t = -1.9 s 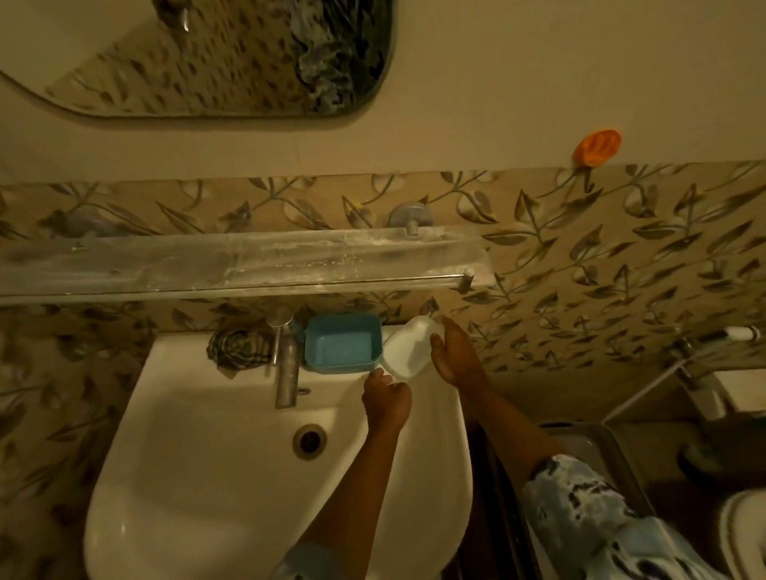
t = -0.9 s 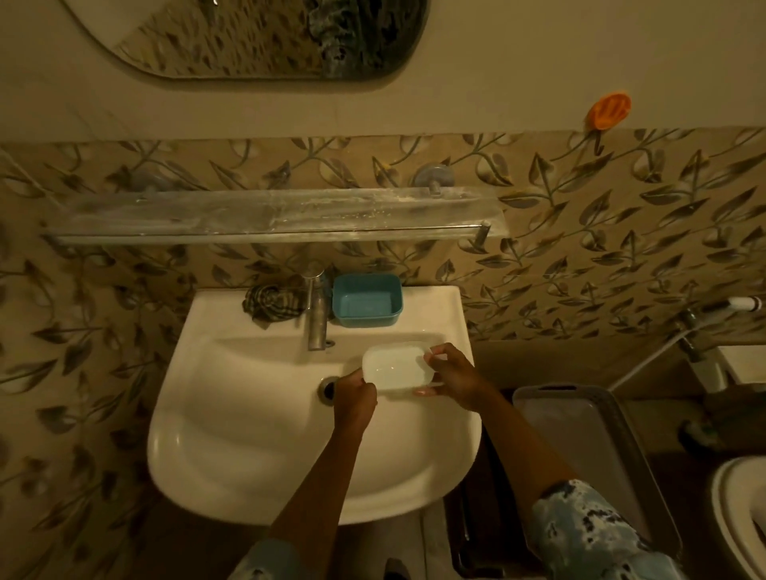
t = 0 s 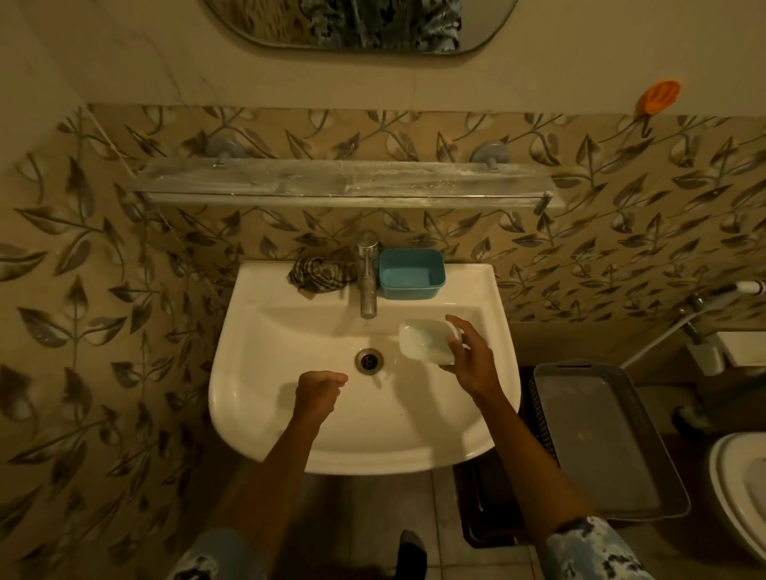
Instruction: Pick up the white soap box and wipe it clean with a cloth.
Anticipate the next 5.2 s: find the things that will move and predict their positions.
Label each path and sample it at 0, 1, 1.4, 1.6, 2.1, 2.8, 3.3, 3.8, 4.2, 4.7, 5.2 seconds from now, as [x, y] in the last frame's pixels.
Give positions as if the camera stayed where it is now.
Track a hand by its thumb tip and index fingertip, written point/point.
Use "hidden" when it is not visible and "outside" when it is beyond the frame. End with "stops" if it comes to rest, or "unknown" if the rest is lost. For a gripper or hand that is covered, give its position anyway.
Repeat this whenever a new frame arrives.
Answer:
white soap box: [427, 342] [424, 344] [422, 345] [412, 351] [417, 350] [422, 344] [417, 360] [428, 355] [437, 344] [438, 339] [441, 350]
checkered cloth: [320, 275] [320, 275] [320, 275] [320, 275] [329, 273] [402, 333] [397, 347] [430, 370] [421, 351] [416, 385] [438, 382]
left hand: [338, 381]/[348, 380] [334, 391]/[340, 393] [333, 374]/[344, 372] [325, 331]/[319, 307] [318, 283]/[306, 263] [388, 298]/[379, 290] [390, 333]/[381, 320] [428, 376]/[440, 362] [419, 371]/[422, 332] [422, 346]/[428, 359] [440, 371]/[449, 362]
right hand: [450, 334]/[448, 318] [428, 365]/[421, 334] [436, 354]/[442, 332] [435, 360]/[443, 343] [439, 368]/[426, 343] [431, 327]/[408, 316] [427, 356]/[409, 333] [440, 342]/[411, 340] [435, 326]/[427, 308] [446, 337]/[443, 309] [451, 341]/[442, 323]

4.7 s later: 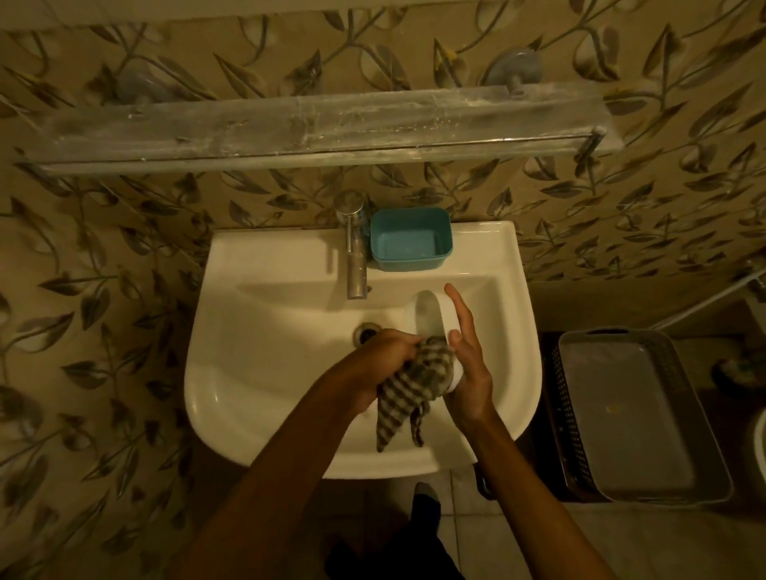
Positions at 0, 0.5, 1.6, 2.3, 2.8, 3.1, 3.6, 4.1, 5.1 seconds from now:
white soap box: [438, 335] [441, 350] [445, 360] [435, 370] [426, 361] [435, 377] [418, 342] [420, 389] [433, 396]
checkered cloth: [413, 386] [439, 386] [424, 435] [410, 321] [383, 338] [383, 369] [379, 369] [381, 392] [401, 360]
left hand: [418, 342]/[427, 353] [440, 374]/[452, 363] [426, 398]/[436, 399] [405, 316]/[405, 297] [398, 323]/[389, 304] [407, 343]/[405, 326] [400, 352]/[380, 334] [392, 294]/[411, 323] [396, 333]/[408, 360]
right hand: [448, 332]/[446, 292] [453, 340]/[444, 310] [437, 337]/[427, 317] [427, 314]/[412, 321] [414, 309]/[422, 322] [401, 344]/[399, 336] [437, 314]/[444, 306] [414, 339]/[399, 336] [425, 308]/[405, 339]

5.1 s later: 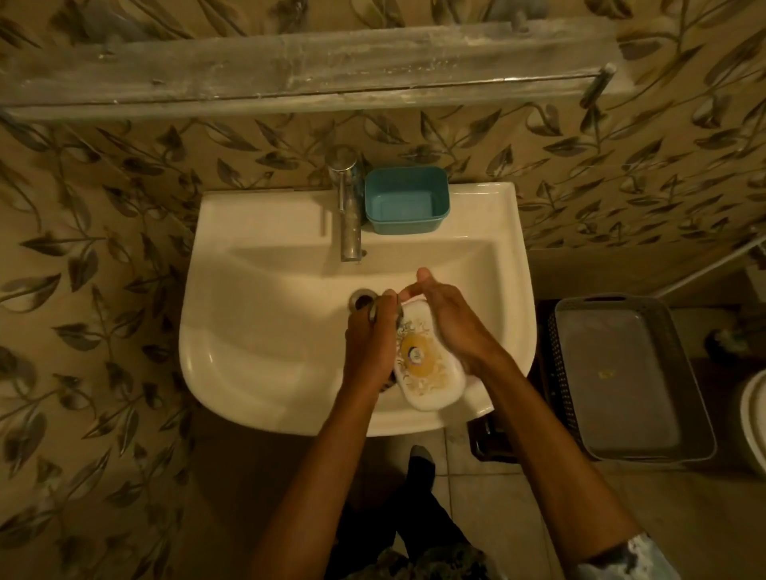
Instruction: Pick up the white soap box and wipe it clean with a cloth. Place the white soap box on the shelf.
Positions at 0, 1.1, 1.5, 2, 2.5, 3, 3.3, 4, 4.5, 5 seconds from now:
white soap box: [426, 355] [395, 274] [405, 301] [424, 303] [428, 302] [421, 347] [428, 333] [413, 335] [314, 234] outside
checkered cloth: [395, 321] [360, 292] [336, 309] [389, 336] [388, 310] [406, 280] [292, 270] [297, 208] [289, 208] [279, 208]
left hand: [390, 293]/[403, 321] [372, 268]/[353, 246] [360, 297]/[327, 282] [442, 372]/[435, 329] [411, 297]/[400, 258] [402, 275]/[405, 257] [256, 231]/[275, 242] [282, 213]/[269, 214] [279, 222]/[287, 174] [142, 24]/outside
right hand: [420, 267]/[399, 300] [393, 276]/[385, 272] [427, 267]/[401, 273] [439, 280]/[401, 289] [455, 279]/[420, 270] [441, 315]/[404, 305] [462, 306]/[416, 300] [434, 310]/[403, 302] [290, 271]/[293, 216] [224, 26]/outside

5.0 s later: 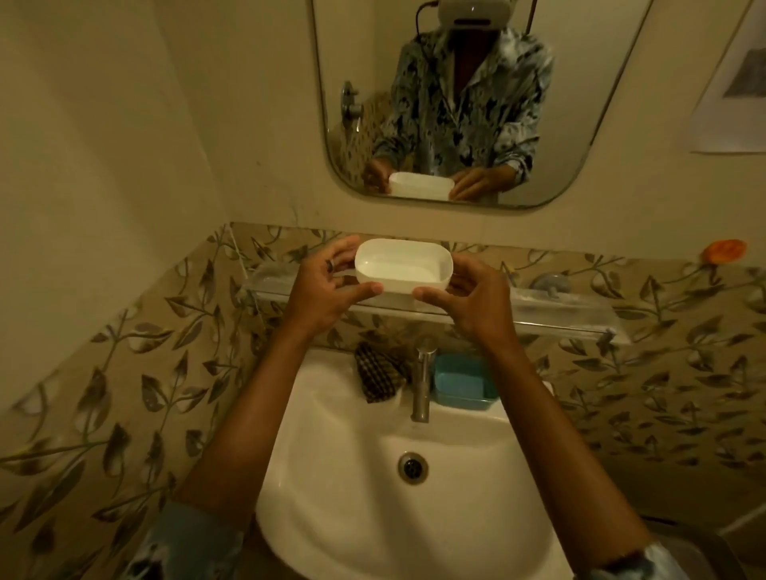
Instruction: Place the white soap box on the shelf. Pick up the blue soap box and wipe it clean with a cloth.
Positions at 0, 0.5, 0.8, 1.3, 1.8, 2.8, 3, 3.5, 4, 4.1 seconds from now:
white soap box: [403, 265] [391, 278] [389, 285] stops
checkered cloth: [381, 372] [381, 372] [381, 372] [381, 372] [381, 372] [373, 383] [368, 396] [487, 454] [506, 446] [495, 429]
blue soap box: [463, 381] [463, 381] [463, 381] [463, 381] [463, 381] [495, 433] [483, 439] [471, 460] [492, 460] [482, 492]
left hand: [383, 286]/[366, 239] [374, 296]/[360, 265] [374, 301]/[356, 275] [374, 302]/[355, 276] [343, 384]/[338, 367] [371, 388]/[353, 385] [373, 390]/[372, 392] [480, 478]/[487, 444] [500, 463]/[495, 416] [486, 440]/[488, 407]
right hand: [415, 290]/[437, 251] [402, 298]/[424, 281] [400, 303]/[423, 289] [403, 302]/[425, 291] [463, 414]/[467, 395] [511, 423]/[498, 413] [494, 433]/[484, 416] [489, 458]/[472, 448] [503, 454]/[491, 439] [496, 464]/[479, 451]

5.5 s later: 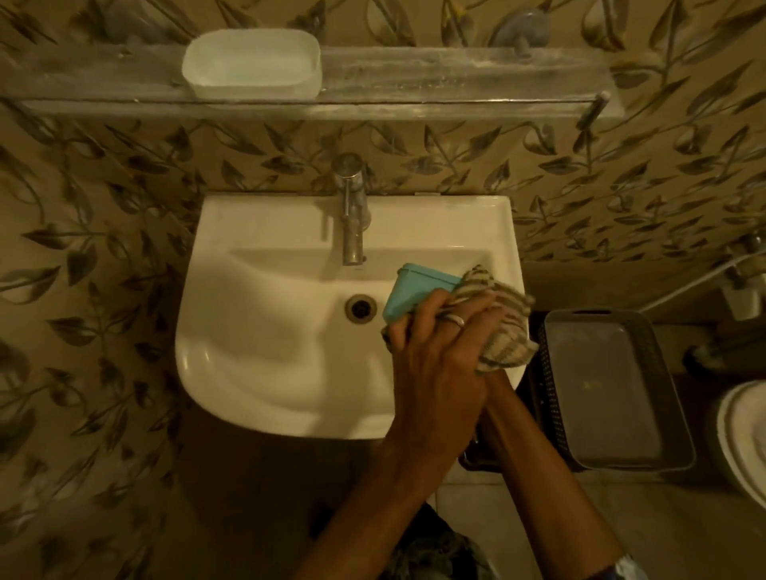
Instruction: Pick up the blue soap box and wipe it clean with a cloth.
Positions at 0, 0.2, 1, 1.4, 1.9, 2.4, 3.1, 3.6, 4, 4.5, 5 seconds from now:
checkered cloth: [493, 321] [404, 273] [402, 271] [339, 236] [449, 274] [448, 284] [442, 254] [470, 283] [458, 299] [427, 284] [371, 280]
blue soap box: [419, 294] [443, 312] [429, 305] [447, 275] [472, 296] [468, 319] [442, 313] [445, 315] [446, 317] [449, 319] [457, 294]
left hand: [478, 348]/[501, 302] [405, 290]/[401, 242] [419, 282]/[412, 265] [346, 220]/[343, 207] [456, 299]/[452, 236] [440, 303]/[440, 263] [437, 263]/[434, 230] [481, 302]/[482, 258] [465, 336]/[480, 260] [419, 290]/[423, 234] [368, 239]/[383, 242]
right hand: [434, 324]/[475, 289] [479, 270]/[470, 294] [443, 278]/[433, 286] [517, 230]/[487, 251] [486, 256]/[463, 285] [490, 268]/[479, 306] [462, 255]/[442, 285] [464, 259]/[453, 273] [469, 267]/[465, 288] [465, 260]/[451, 301] [510, 258]/[488, 269]

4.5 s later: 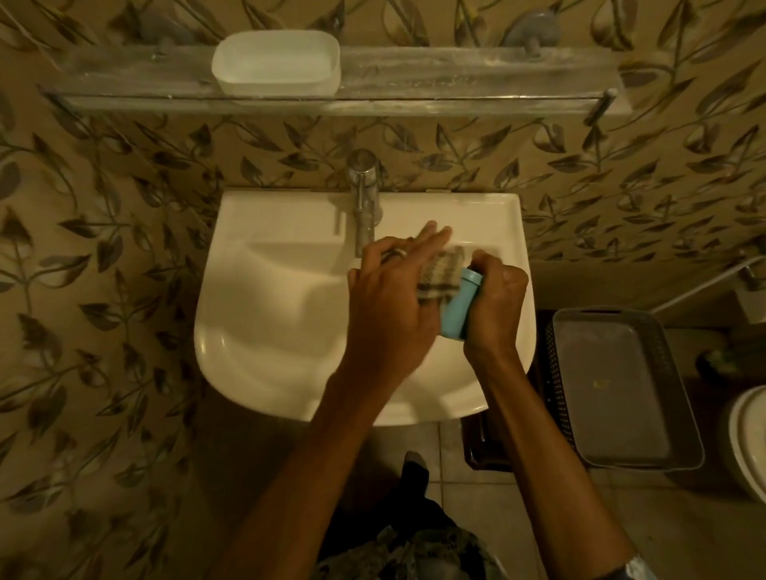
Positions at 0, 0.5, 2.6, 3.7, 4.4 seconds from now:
checkered cloth: [437, 273] [384, 269] [440, 247] [449, 285] [363, 342]
blue soap box: [457, 305] [466, 283] [462, 303] [468, 272] [459, 283]
left hand: [430, 277]/[434, 224] [381, 228]/[395, 232] [422, 256]/[427, 202] [444, 294]/[446, 236] [369, 290]/[390, 290]
right hand: [474, 250]/[459, 287] [518, 249]/[496, 258] [497, 272]/[476, 249] [451, 273]/[454, 244] [442, 325]/[419, 306]

